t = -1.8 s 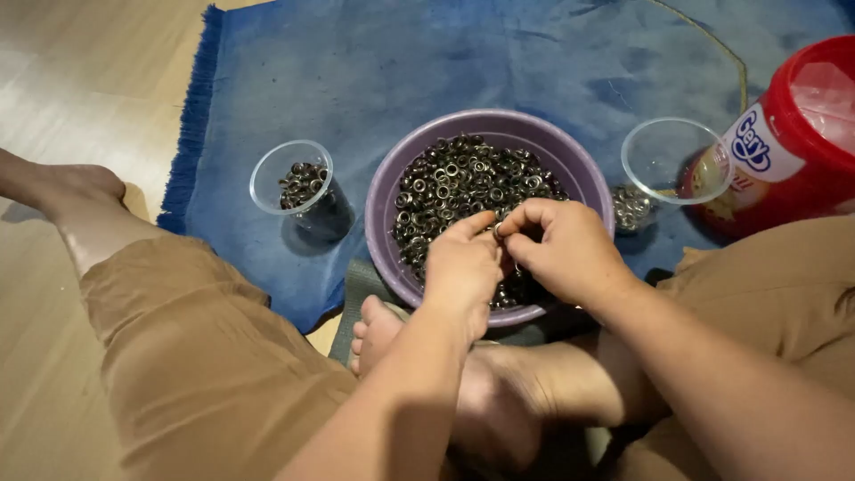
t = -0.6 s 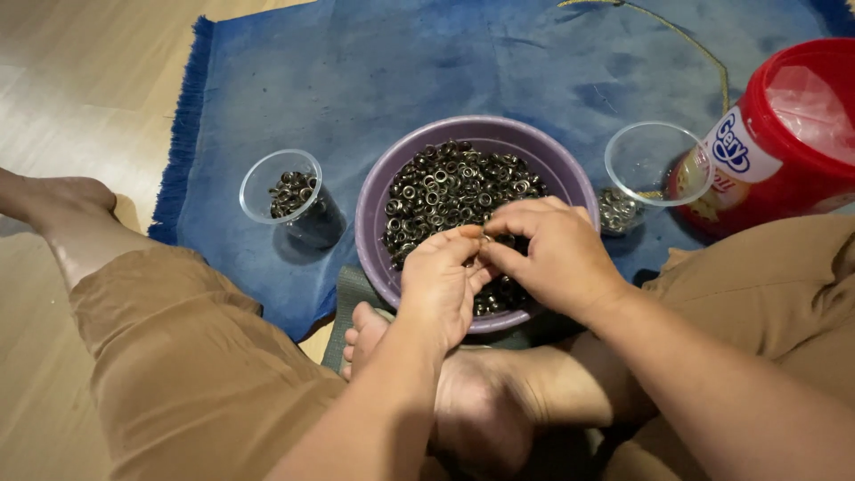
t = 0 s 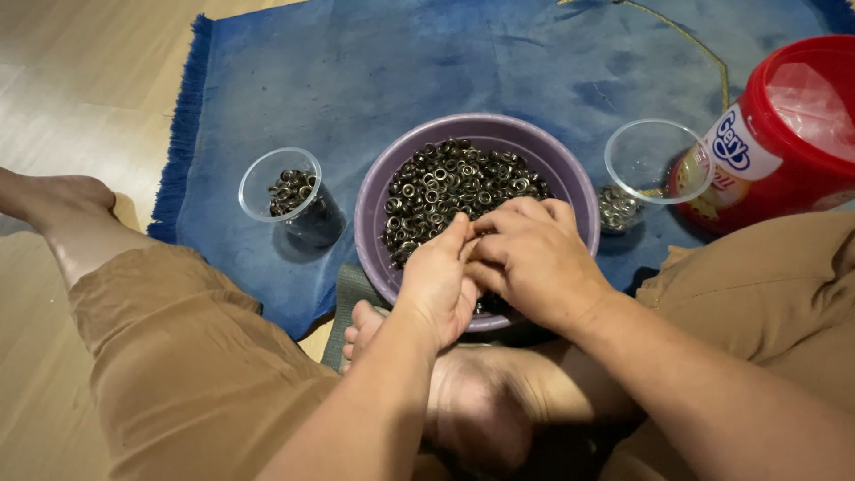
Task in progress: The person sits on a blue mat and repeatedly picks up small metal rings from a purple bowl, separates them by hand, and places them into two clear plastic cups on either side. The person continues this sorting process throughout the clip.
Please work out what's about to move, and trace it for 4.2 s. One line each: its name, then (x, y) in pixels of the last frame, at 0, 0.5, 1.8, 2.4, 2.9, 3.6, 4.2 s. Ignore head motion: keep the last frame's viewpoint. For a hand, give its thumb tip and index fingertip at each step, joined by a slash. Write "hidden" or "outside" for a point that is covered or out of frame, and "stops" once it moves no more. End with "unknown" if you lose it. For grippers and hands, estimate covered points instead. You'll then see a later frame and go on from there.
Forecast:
small metal ring: (488, 232) (495, 228) (481, 229) (290, 200) hidden hidden hidden
left hand: (462, 216)/(485, 220) (496, 238)/(500, 225) (490, 242)/(485, 236) (309, 189)/(302, 178) (513, 232)/(499, 225) (493, 250)/(491, 237) (496, 248)/(496, 238)
right hand: (465, 268)/(474, 262) (599, 151)/(599, 156) (484, 250)/(474, 217) (499, 282)/(491, 269) (501, 228)/(488, 215) (496, 235)/(500, 229) (499, 235)/(488, 233)

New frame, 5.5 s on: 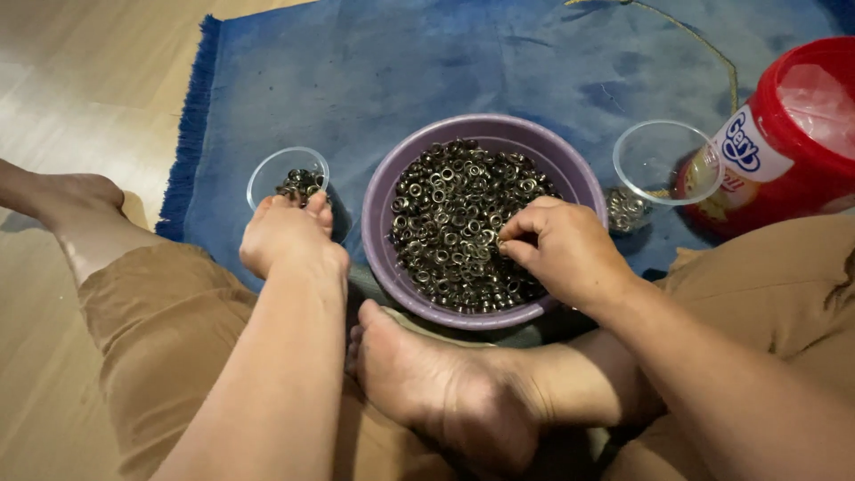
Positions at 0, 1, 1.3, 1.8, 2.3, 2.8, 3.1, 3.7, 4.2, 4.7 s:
small metal ring: hidden hidden (485, 248) (501, 232) (505, 237) (500, 234) (499, 234) (492, 234) (496, 231) (500, 228)
left hand: (275, 205)/(267, 200) (305, 186)/(305, 177) (428, 204)/(433, 200) (494, 231)/(495, 230) (493, 237)/(501, 232) (497, 243)/(501, 240) (498, 239)/(500, 230) (487, 242)/(494, 225) (499, 243)/(498, 238) (496, 238)/(489, 229)
right hand: (504, 244)/(501, 240) (490, 283)/(479, 262) (488, 251)/(482, 245) (511, 231)/(503, 219) (512, 234)/(503, 219) (505, 240)/(506, 223) (509, 239)/(503, 221) (686, 162)/(657, 150) (506, 250)/(483, 232) (517, 233)/(506, 218)

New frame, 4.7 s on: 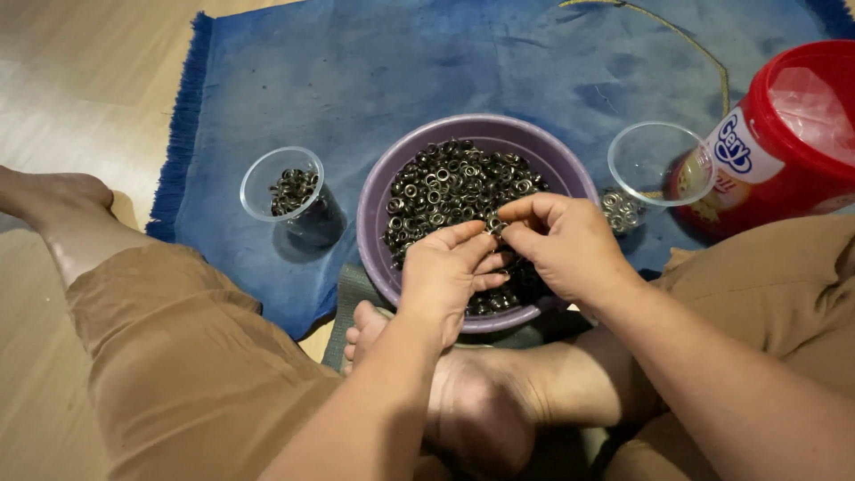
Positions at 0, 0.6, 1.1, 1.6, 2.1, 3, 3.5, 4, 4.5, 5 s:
small metal ring: hidden hidden hidden (511, 226) (496, 236) (499, 246) (506, 246) (499, 236) (495, 238) hidden
left hand: (490, 238)/(483, 229) (399, 192)/(407, 190) (272, 158)/(267, 151) (512, 248)/(503, 229) (502, 250)/(500, 239) (493, 248)/(497, 237) (508, 244)/(498, 246) (497, 234)/(498, 243) (500, 246)/(489, 234) (378, 197)/(383, 187)
right hand: (511, 233)/(500, 218) (507, 242)/(498, 232) (501, 280)/(497, 281) (514, 224)/(514, 211) (497, 242)/(497, 239) (517, 225)/(511, 225) (625, 159)/(613, 153) (515, 224)/(514, 190) (608, 159)/(596, 148) (592, 169)/(572, 158)

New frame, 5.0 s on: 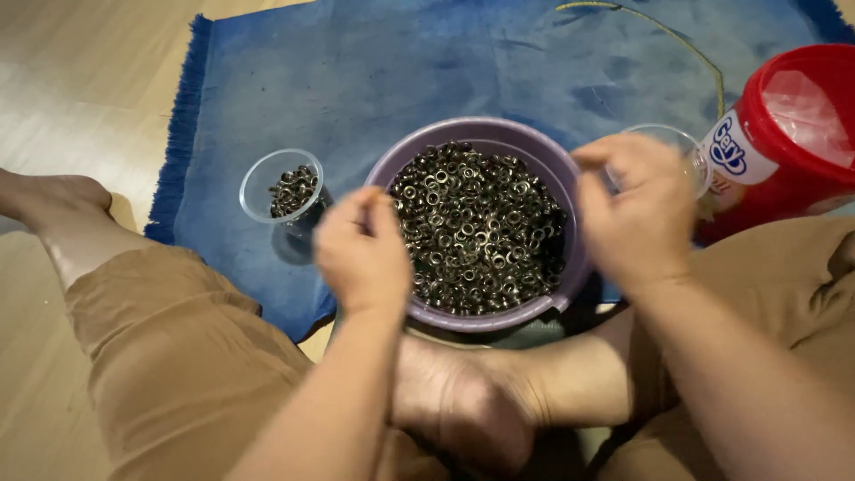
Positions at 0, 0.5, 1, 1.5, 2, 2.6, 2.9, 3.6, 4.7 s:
left hand: (378, 200)/(383, 191) (411, 220)/(419, 209) (495, 263)/(495, 253) (495, 280)/(484, 259) (489, 272)/(493, 267) (477, 239)/(476, 241) (468, 232)/(476, 232) (478, 256)/(482, 239) (317, 176)/(316, 176)
right hand: (590, 172)/(570, 162) (490, 282)/(497, 286) (498, 247)/(498, 248) (633, 167)/(624, 165) (514, 238)/(502, 223) (490, 257)/(478, 234) (501, 241)/(493, 230) (491, 247)/(486, 247) (502, 273)/(497, 268)

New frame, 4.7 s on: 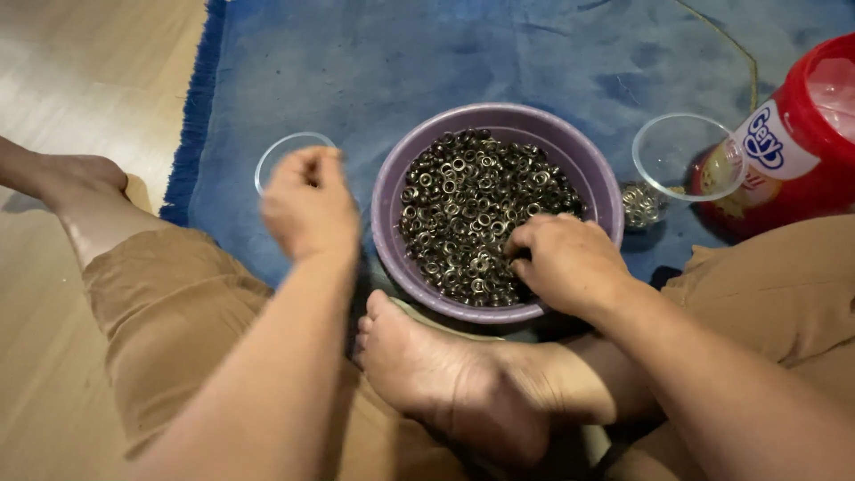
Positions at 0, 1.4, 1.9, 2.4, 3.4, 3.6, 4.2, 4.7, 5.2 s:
left hand: (331, 158)/(330, 159) (488, 230)/(496, 223) (468, 213)/(458, 206) (486, 224)/(482, 216) (493, 229)/(490, 221) (492, 233)/(489, 221) (487, 228)/(485, 218) (497, 216)/(497, 217) (504, 228)/(490, 222)
right hand: (517, 263)/(512, 258) (518, 222)/(508, 209) (509, 229)/(496, 217) (516, 224)/(506, 208) (495, 241)/(484, 221) (495, 244)/(483, 227) (659, 135)/(656, 122) (505, 226)/(499, 203) (497, 248)/(488, 221)

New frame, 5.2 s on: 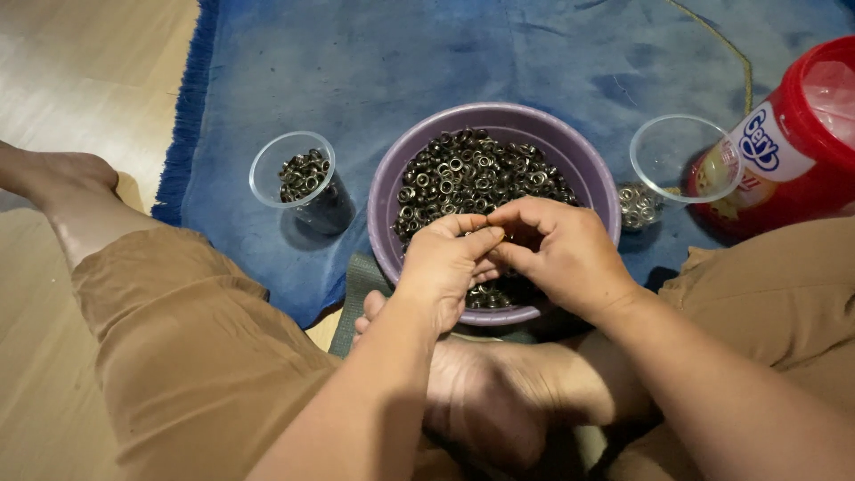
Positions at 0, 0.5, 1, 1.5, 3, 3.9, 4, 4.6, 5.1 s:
left hand: (502, 229)/(487, 222) (498, 227)/(485, 225) (494, 223)/(481, 219) (497, 227)/(482, 220) (397, 195)/(387, 180) (412, 191)/(418, 180) (474, 238)/(461, 226) (495, 233)/(492, 218) (498, 232)/(501, 217)
right hand: (494, 249)/(485, 222) (505, 237)/(492, 223) (573, 185)/(562, 166) (672, 133)/(656, 122) (649, 136)/(643, 132) (516, 259)/(519, 226) (507, 269)/(507, 232) (522, 215)/(507, 205) (516, 221)/(503, 210)

